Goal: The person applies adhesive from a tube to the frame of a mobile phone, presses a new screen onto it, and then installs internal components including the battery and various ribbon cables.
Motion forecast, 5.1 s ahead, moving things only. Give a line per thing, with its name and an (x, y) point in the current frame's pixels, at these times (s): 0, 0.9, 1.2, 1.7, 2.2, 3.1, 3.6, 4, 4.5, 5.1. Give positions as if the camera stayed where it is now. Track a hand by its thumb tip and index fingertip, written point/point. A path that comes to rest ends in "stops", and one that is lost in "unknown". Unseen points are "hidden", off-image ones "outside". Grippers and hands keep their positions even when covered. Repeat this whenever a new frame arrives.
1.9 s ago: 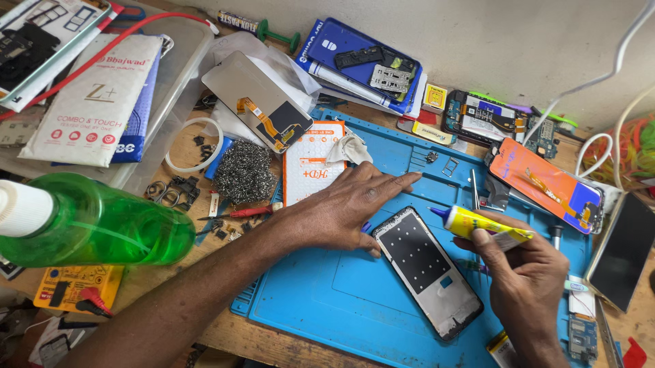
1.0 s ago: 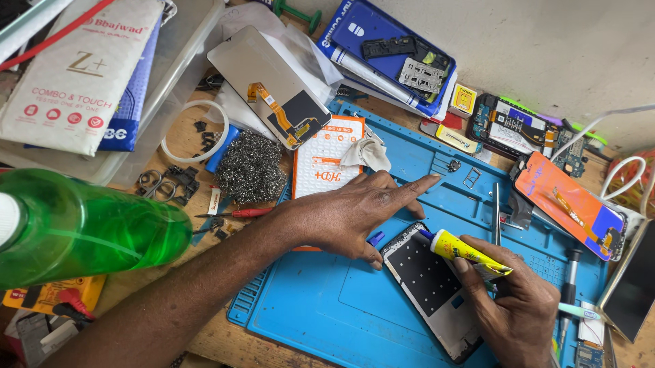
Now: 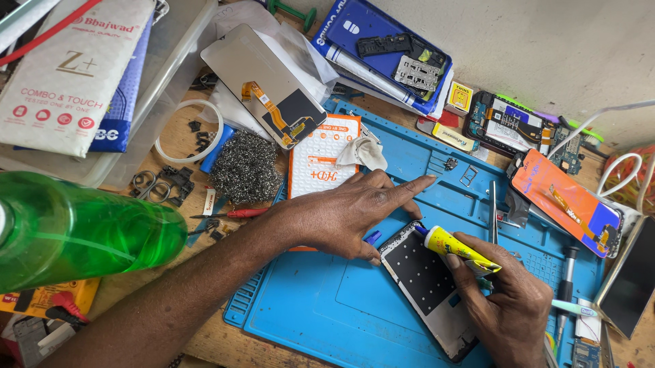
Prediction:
yellow adhesive tube: (455, 250) (455, 251) (448, 252) (445, 251) (444, 252) (498, 246) (522, 272) (580, 315) (529, 279) (550, 308)
phone frame: (429, 289) (427, 289) (425, 288) (426, 288) (425, 289) (441, 299) stops
crumpled white tissue: (362, 152) (362, 152) (362, 152) (362, 152) (362, 152) (362, 152) (452, 217) (448, 215) (413, 156) (435, 170)
left hand: (373, 267)/(432, 174) (373, 267)/(430, 175) (373, 266)/(430, 175) (373, 266)/(431, 175) (374, 269)/(430, 176) (386, 185)/(422, 124) (431, 198)/(449, 190) (427, 193)/(436, 192) (376, 148)/(404, 128) (413, 165)/(414, 142)
right hand: (451, 259)/(462, 235) (450, 260)/(459, 235) (446, 262)/(455, 237) (444, 262)/(453, 237) (443, 263)/(451, 238) (492, 253)/(503, 228) (498, 257)/(512, 230) (534, 272)/(559, 250) (474, 248)/(493, 213) (573, 248)/(611, 190)

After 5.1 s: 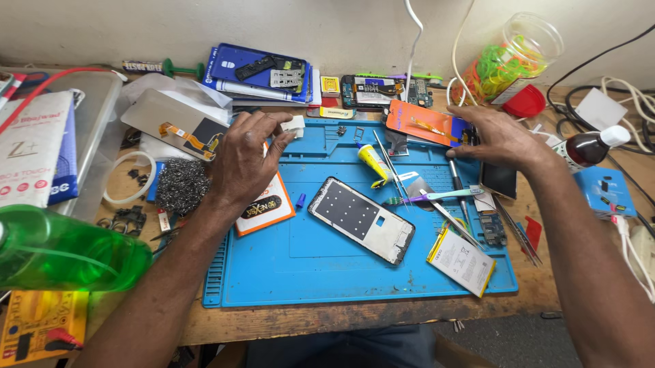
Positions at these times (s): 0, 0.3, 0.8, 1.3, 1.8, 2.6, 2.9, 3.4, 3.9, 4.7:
phone frame: (361, 220) (361, 220) (361, 220) (361, 220) (361, 220) (361, 216) (360, 218) (352, 207) (348, 210) (348, 216)
new phone screen with orange and blue back: (432, 126) (431, 126) (420, 140) (394, 163) (379, 188) (504, 221) (490, 224) (467, 215) (429, 202) (397, 218)
left hand: (294, 136)/(289, 122) (294, 141)/(289, 120) (392, 188)/(389, 146) (373, 167)/(382, 160) (348, 135)/(352, 125) (322, 180)/(309, 170) (309, 169)/(313, 175) (268, 187)/(325, 177) (262, 200)/(321, 177) (265, 211)/(326, 181)
right hand: (451, 156)/(453, 107) (453, 158)/(451, 107) (419, 201)/(467, 137) (416, 204)/(415, 180) (426, 223)/(397, 202) (487, 265)/(476, 220) (476, 263)/(465, 221) (444, 258)/(449, 214) (426, 264)/(449, 199) (406, 275)/(426, 199)

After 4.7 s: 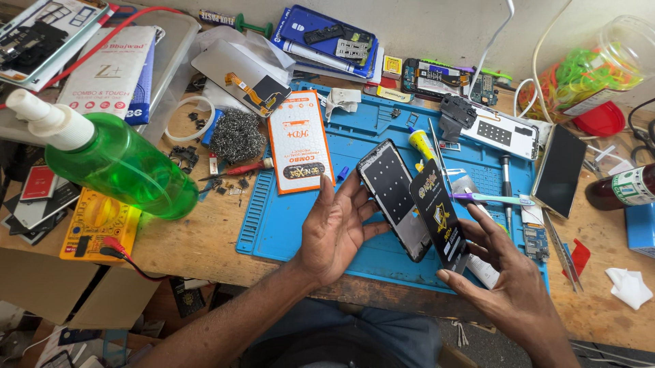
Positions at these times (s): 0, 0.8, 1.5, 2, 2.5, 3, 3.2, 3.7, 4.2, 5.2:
phone frame: (395, 200) (385, 174) (393, 165) (390, 164) (387, 161) (386, 168) hidden hidden hidden hidden
new phone screen with orange and blue back: (439, 216) (414, 172) (417, 153) (407, 157) (397, 157) (399, 164) (396, 166) (398, 173) (472, 165) (474, 187)
orange and white screen box: (299, 141) (299, 141) (299, 141) (299, 141) (299, 141) (299, 141) (299, 141) (299, 141) (297, 137) (301, 121)
left hand: (320, 178)/(378, 163) (348, 162)/(377, 139) (381, 147)/(380, 106) (384, 154)/(381, 105) (382, 156)/(381, 105) (379, 155)/(388, 112) (378, 148)/(387, 126) (380, 156)/(387, 143) (322, 194)/(339, 164) (317, 153)/(304, 98)
right hand: (440, 273)/(474, 202) (408, 237)/(436, 174) (403, 216)/(429, 162) (399, 220)/(424, 166) (396, 220)/(415, 170) (389, 225)/(407, 177) (386, 219)/(408, 177) (415, 211)/(417, 186) (479, 208)/(487, 184) (483, 227)/(491, 202)

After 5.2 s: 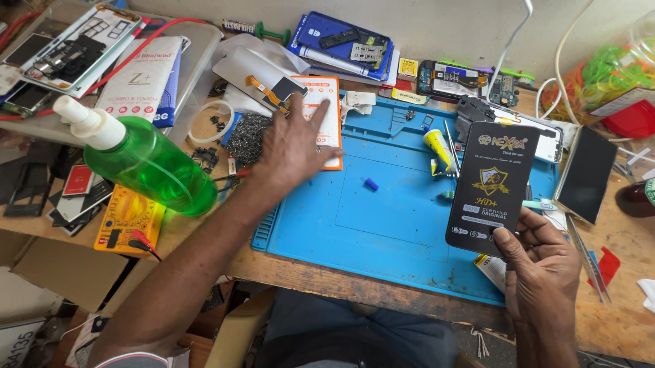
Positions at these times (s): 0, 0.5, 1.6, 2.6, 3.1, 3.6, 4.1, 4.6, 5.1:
new phone screen with orange and blue back: (492, 189) (526, 198) hidden hidden hidden hidden hidden hidden hidden
orange and white screen box: (317, 123) (370, 161) (388, 252) stops
left hand: (332, 154)/(320, 100) (343, 123)/(350, 109) (351, 280)/(366, 206) (354, 270)/(361, 221) (352, 257)/(356, 216) stops
right hand: (500, 231)/(510, 206) (528, 246)/(545, 221) (438, 285)/(429, 259) (433, 280)/(436, 211) (430, 274)/(424, 236) (424, 243)/(426, 237) (514, 239)/(505, 252) (459, 261)/(457, 225) (433, 237)/(439, 229)

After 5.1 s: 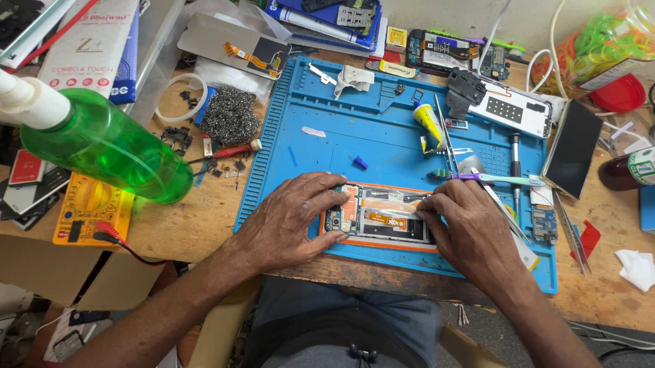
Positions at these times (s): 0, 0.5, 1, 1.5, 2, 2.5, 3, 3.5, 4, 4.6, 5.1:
phone frame: (383, 214) (380, 214) (378, 216) (379, 214) (377, 214) (376, 219) (375, 221) (373, 220) stops
left hand: (339, 239)/(341, 199) (341, 239)/(342, 199) (340, 240)/(343, 198) (339, 239)/(342, 197) (340, 240)/(343, 198) (329, 228)/(344, 192) (330, 227)/(339, 197) (333, 239)/(343, 209) (342, 252)/(349, 210) (338, 245)/(345, 201) (335, 242)/(345, 209)
right hand: (422, 215)/(428, 208) (402, 233)/(399, 218) (379, 234)/(364, 216) (387, 239)/(365, 216) (374, 239)/(364, 221) (412, 220)/(399, 200) (377, 218)/(352, 203) (375, 218)/(352, 201) (395, 237)/(376, 218) (374, 270)/(365, 219) (370, 267)/(362, 214)

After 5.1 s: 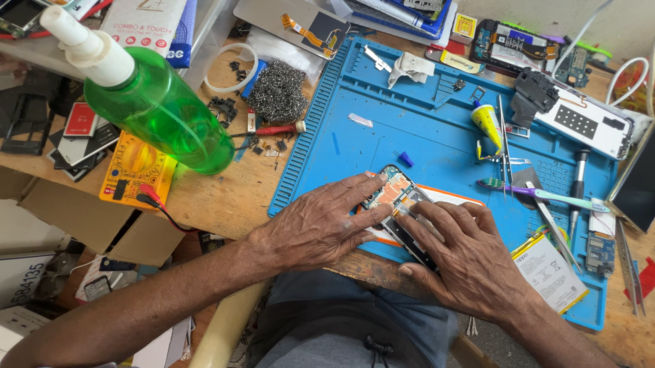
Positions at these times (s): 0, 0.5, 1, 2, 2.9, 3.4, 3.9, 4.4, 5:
right hand: (402, 270)/(401, 213) (400, 272)/(398, 214) (419, 274)/(414, 224) (424, 289)/(421, 235) (400, 274)/(403, 212) (398, 275)/(395, 212) (434, 281)/(423, 226) (403, 279)/(399, 217) (388, 281)/(394, 215)

